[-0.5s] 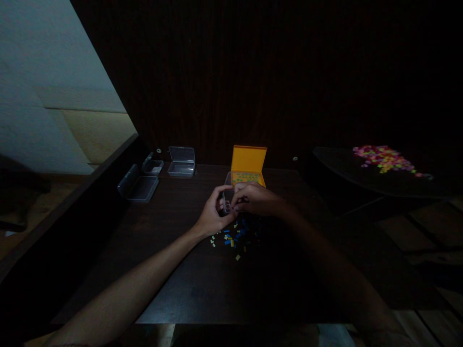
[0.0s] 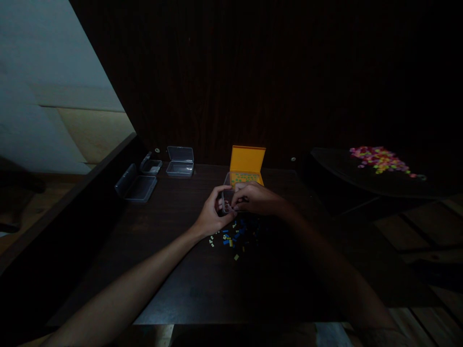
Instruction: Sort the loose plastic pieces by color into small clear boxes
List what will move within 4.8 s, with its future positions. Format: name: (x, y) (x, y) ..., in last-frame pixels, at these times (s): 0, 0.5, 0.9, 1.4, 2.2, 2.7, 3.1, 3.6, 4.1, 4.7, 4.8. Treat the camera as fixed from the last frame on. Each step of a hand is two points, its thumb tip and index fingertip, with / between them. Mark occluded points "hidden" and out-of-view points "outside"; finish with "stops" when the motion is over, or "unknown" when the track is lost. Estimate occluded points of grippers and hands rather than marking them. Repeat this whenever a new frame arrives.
left hand: (239, 215)/(231, 190) (239, 215)/(231, 189) (239, 215)/(231, 189) (239, 216)/(231, 189) (236, 210)/(227, 187) (228, 203)/(220, 184) (228, 204)/(221, 184) (229, 204)/(221, 185) (229, 205)/(223, 185) (233, 207)/(224, 186) (235, 209)/(225, 186)
right hand: (237, 208)/(234, 209) (237, 208)/(232, 210) (239, 207)/(234, 210) (242, 205)/(235, 211) (239, 204)/(232, 207) (227, 228)/(223, 231) (227, 228)/(225, 230) (227, 227)/(228, 230) (226, 226)/(229, 229) (236, 224)/(234, 226) (241, 214)/(237, 216)

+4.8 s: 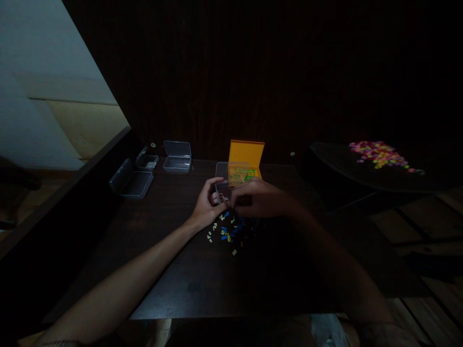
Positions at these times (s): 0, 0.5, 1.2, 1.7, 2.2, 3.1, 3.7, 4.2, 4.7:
right hand: (239, 210)/(235, 212) (238, 197)/(233, 197) (236, 198)/(232, 203) (237, 200)/(233, 206) (239, 199)/(233, 203) (235, 202)/(234, 206) (241, 204)/(232, 211) (244, 204)/(235, 210) (225, 225)/(224, 225)

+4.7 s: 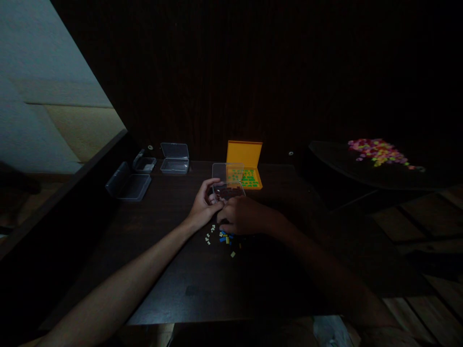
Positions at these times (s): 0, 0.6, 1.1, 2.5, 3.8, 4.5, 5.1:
clear hinged plastic box: (229, 185) (230, 186) (231, 186) (232, 193) (233, 189) (215, 176) (217, 180)
left hand: (227, 202)/(220, 182) (228, 204)/(220, 183) (232, 207)/(223, 184) (234, 217)/(231, 190) (233, 210)/(225, 185) (218, 194)/(207, 175) (221, 199)/(209, 178)
right hand: (223, 227)/(223, 227) (217, 225)/(218, 224) (229, 225)/(231, 227) (236, 209)/(230, 210) (249, 190)/(238, 194) (215, 218)/(216, 212) (217, 217)/(217, 218)

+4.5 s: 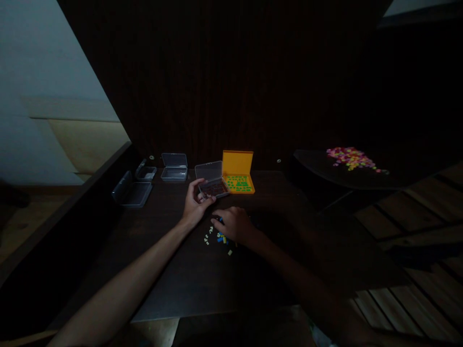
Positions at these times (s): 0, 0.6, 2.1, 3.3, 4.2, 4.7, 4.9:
clear hinged plastic box: (211, 182) (213, 186) (225, 194) (229, 197) stops
left hand: (215, 199)/(204, 182) (218, 202)/(206, 184) (228, 212)/(217, 192) (230, 215)/(221, 194) stops
right hand: (213, 221)/(213, 216) (214, 221)/(214, 221) (242, 197)/(238, 195) (241, 200)/(238, 200) (240, 201)/(238, 202) (239, 208)/(238, 209) (239, 208)/(237, 209)

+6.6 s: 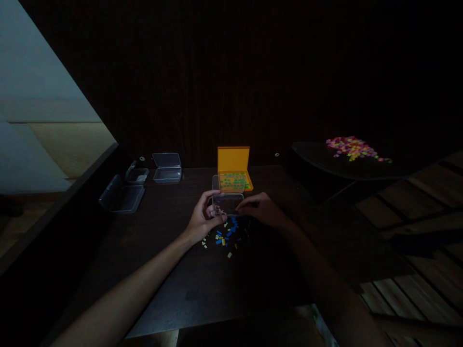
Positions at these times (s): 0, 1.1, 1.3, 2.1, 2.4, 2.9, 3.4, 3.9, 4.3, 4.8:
right hand: (239, 210)/(237, 212) (243, 218)/(238, 216) (243, 219)/(238, 217) (243, 222)/(241, 219) (244, 222)/(241, 219) (246, 221)/(244, 216) (245, 222)/(244, 219) (248, 221)/(247, 217) (246, 224)/(242, 219) (244, 224)/(238, 215)

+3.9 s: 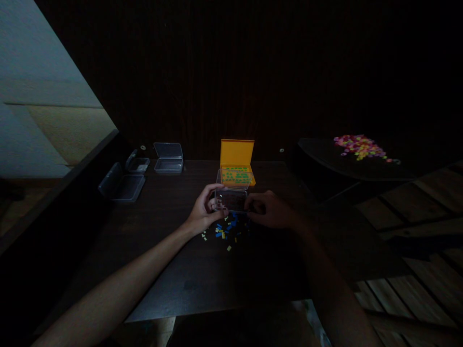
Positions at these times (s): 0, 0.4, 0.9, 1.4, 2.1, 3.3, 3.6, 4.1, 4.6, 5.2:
clear hinged plastic box: (231, 193) (231, 192) (232, 192) (231, 192) (232, 192) (232, 193) (232, 193) (231, 192) (226, 189) (220, 185)
left hand: (230, 214)/(224, 189) (229, 212)/(223, 188) (230, 213)/(223, 188) (230, 213)/(224, 188) (230, 214)/(224, 188) (228, 213)/(224, 189) (228, 213)/(224, 189) (228, 212)/(224, 188) (224, 207)/(217, 184) (218, 202)/(211, 182)
right hand: (249, 215)/(248, 212) (246, 218)/(243, 213) (245, 218)/(239, 210) (241, 218)/(239, 213) (242, 217)/(239, 212) (243, 215)/(241, 214) (243, 215)/(241, 215) (244, 213)/(240, 210) (253, 202)/(250, 202) (251, 230)/(245, 230)

